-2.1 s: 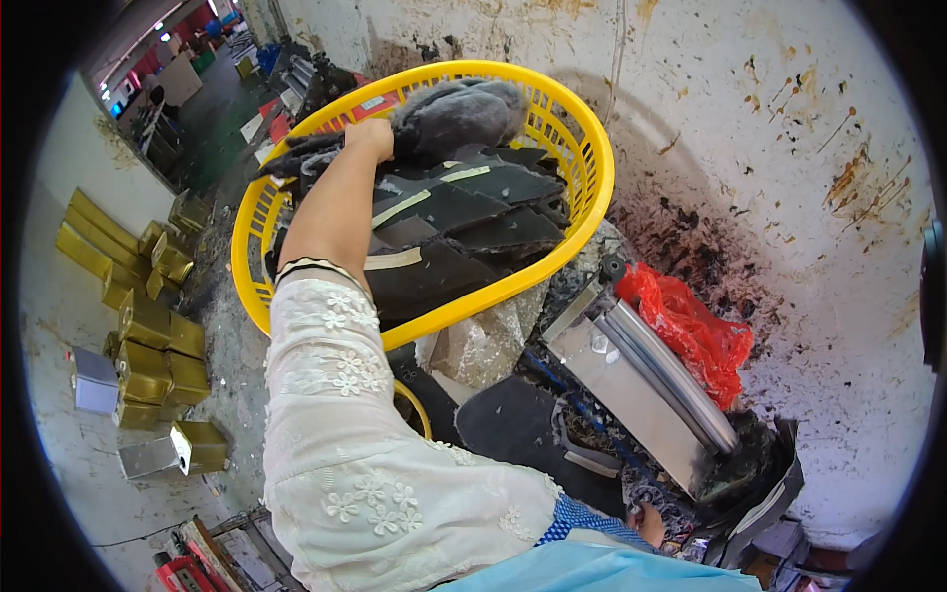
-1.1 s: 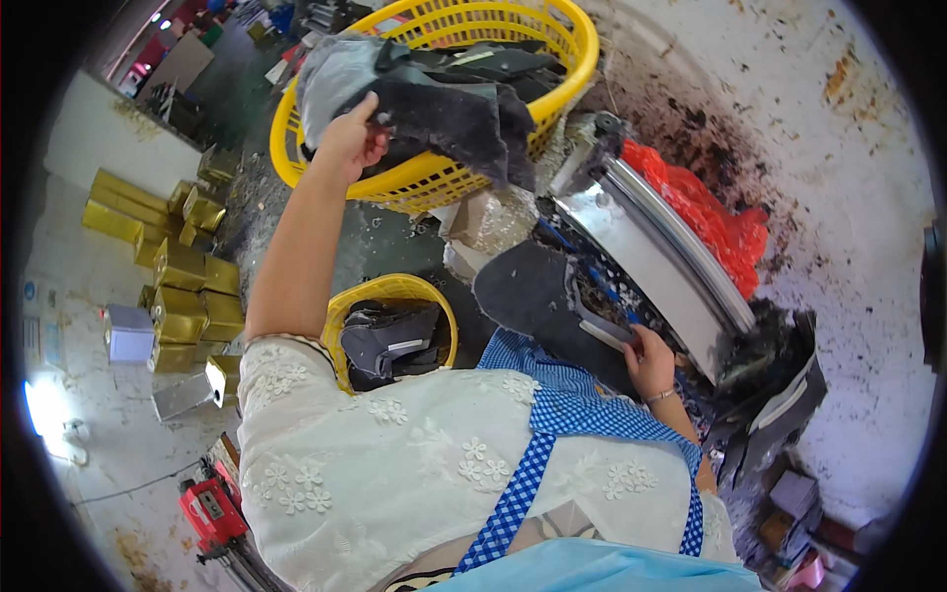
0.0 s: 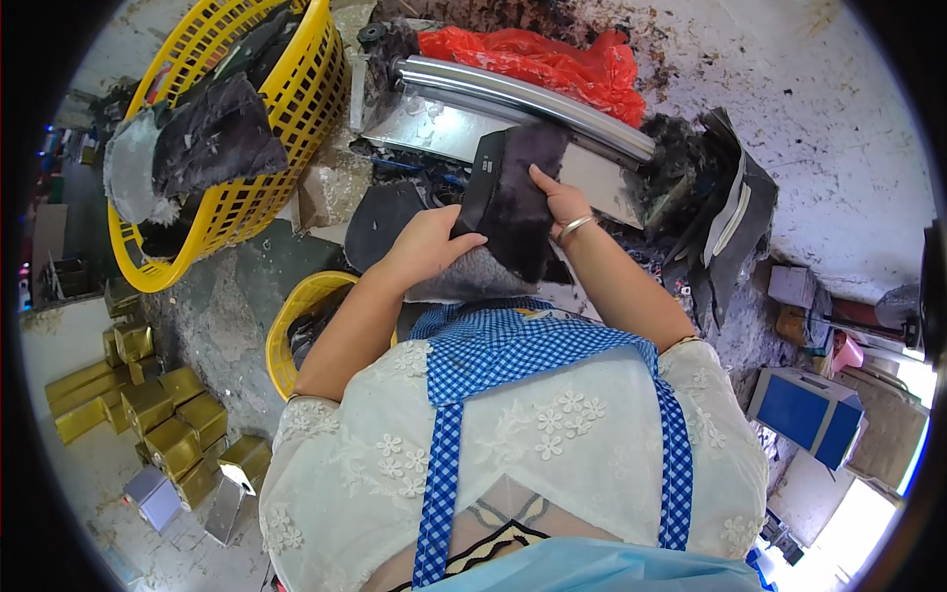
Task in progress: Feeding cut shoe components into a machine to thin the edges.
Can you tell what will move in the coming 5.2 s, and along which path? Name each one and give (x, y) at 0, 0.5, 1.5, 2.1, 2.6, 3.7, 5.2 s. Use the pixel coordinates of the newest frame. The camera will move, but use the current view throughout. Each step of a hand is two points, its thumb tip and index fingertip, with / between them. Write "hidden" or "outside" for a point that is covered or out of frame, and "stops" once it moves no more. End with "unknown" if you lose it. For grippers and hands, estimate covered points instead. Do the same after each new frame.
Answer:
dark fur-lined shoe upper piece: (511, 207) (507, 184) (553, 143) (808, 93) (742, 214) stops
dark fur-lined shoe upper piece: (192, 145) (192, 145) (192, 145) (192, 145) (153, 98) (514, 206) (565, 157)
left hand: (481, 241)/(470, 224) (449, 198)/(442, 177) (583, 249)/(579, 207) (195, 184)/(178, 163) (141, 126)/(130, 129) (494, 229)/(479, 212) (588, 226)/(594, 198)
right hand: (533, 165)/(517, 178) (544, 89)/(568, 90) (605, 235)/(598, 220) (880, 207)/(883, 199) (734, 317)/(747, 289) (529, 156)/(523, 162) (591, 240)/(585, 223)

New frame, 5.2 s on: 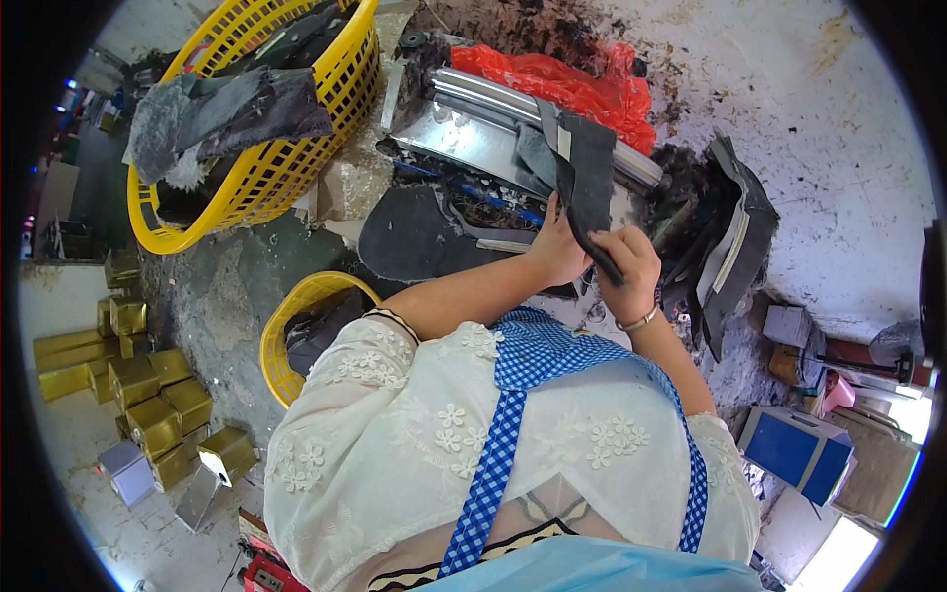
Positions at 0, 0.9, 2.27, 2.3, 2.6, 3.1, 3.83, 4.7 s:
dark fur-lined shoe upper piece: (582, 175) (796, 153) (748, 227) stops
dark fur-lined shoe upper piece: (225, 115) (209, 113) (514, 231) (518, 228) (523, 203) (547, 169) (571, 173) (821, 159)
left hand: (596, 244)/(604, 218) (219, 128)/(211, 106) (492, 250)/(484, 231) (493, 247)/(484, 231) (491, 236)/(468, 228) (538, 233)/(546, 192) (535, 253)/(542, 217) (225, 121)/(223, 111)
right hand: (599, 252)/(596, 235) (831, 299)/(838, 283) (548, 180)/(536, 182) (554, 178)/(542, 180) (586, 131)/(613, 120) (584, 127)/(591, 116) (600, 253)/(596, 237) (854, 298)/(863, 285)

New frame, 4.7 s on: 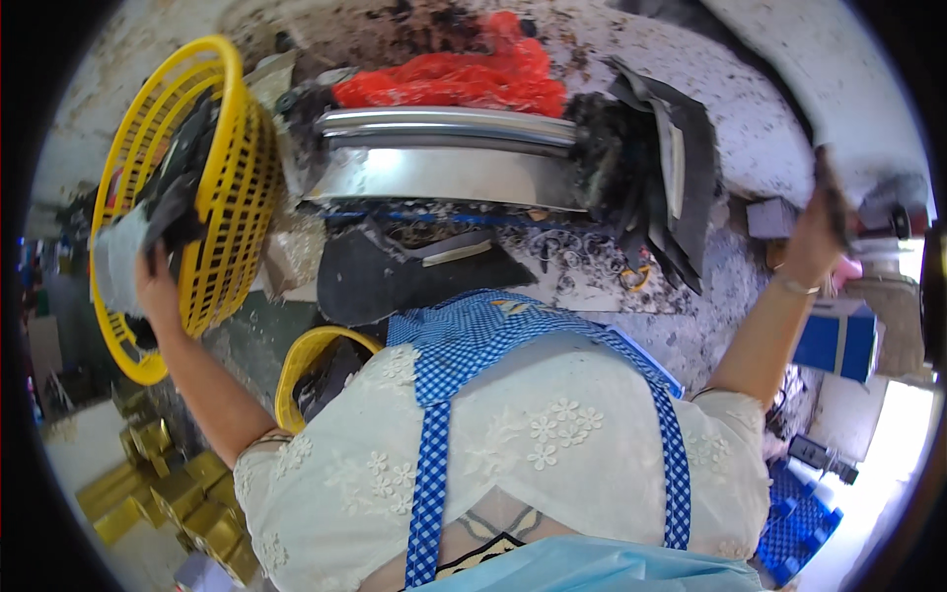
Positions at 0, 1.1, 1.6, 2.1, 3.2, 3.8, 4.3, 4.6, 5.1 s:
dark fur-lined shoe upper piece: (740, 52) (699, 149) (699, 149) (699, 149) (699, 149) (699, 149) hidden hidden hidden
dark fur-lined shoe upper piece: (151, 237) (416, 220) (444, 230) (452, 204) (462, 170) outside (692, 154) stops
dark fur-lined shoe upper piece: hidden (151, 245) (151, 245) (151, 245) (151, 245) (144, 234) (108, 248) (584, 189) (447, 178)
left hand: (158, 245)/(154, 236) (395, 264)/(372, 212) (412, 246)/(395, 257) (429, 231)/(408, 240) (452, 249)/(443, 214) (173, 219)/(166, 215) (72, 287)/(62, 295) (564, 242)/(549, 227) (420, 245)/(420, 229)
right hand: (825, 187)/(830, 170) (439, 181)/(420, 174) (474, 179)/(474, 184) (479, 102)/(505, 98) (538, 240)/(516, 229) unknown

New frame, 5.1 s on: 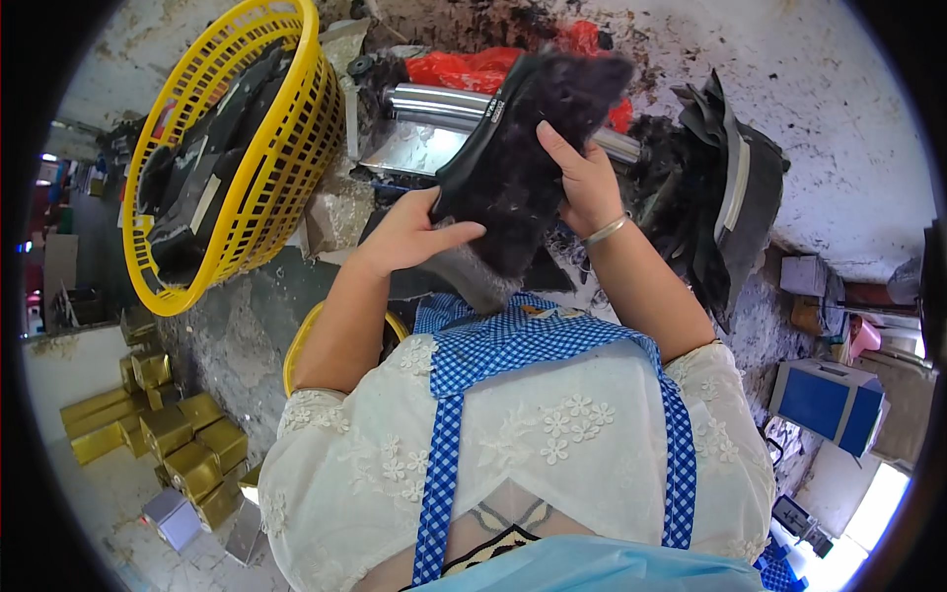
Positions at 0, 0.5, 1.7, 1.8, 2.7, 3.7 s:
dark fur-lined shoe upper piece: (518, 170) (504, 225) (536, 164) (531, 170) (559, 203) (744, 220)
left hand: (475, 231)/(477, 215) (471, 249)/(459, 203) (497, 212)/(504, 182) (519, 224)/(524, 187) (545, 164)/(545, 162) (741, 216)/(718, 206)
right hand: (541, 131)/(528, 120) (509, 191)/(504, 193) (557, 114)/(561, 100) (562, 135)/(563, 116) (584, 305)/(575, 279) (742, 240)/(726, 226)

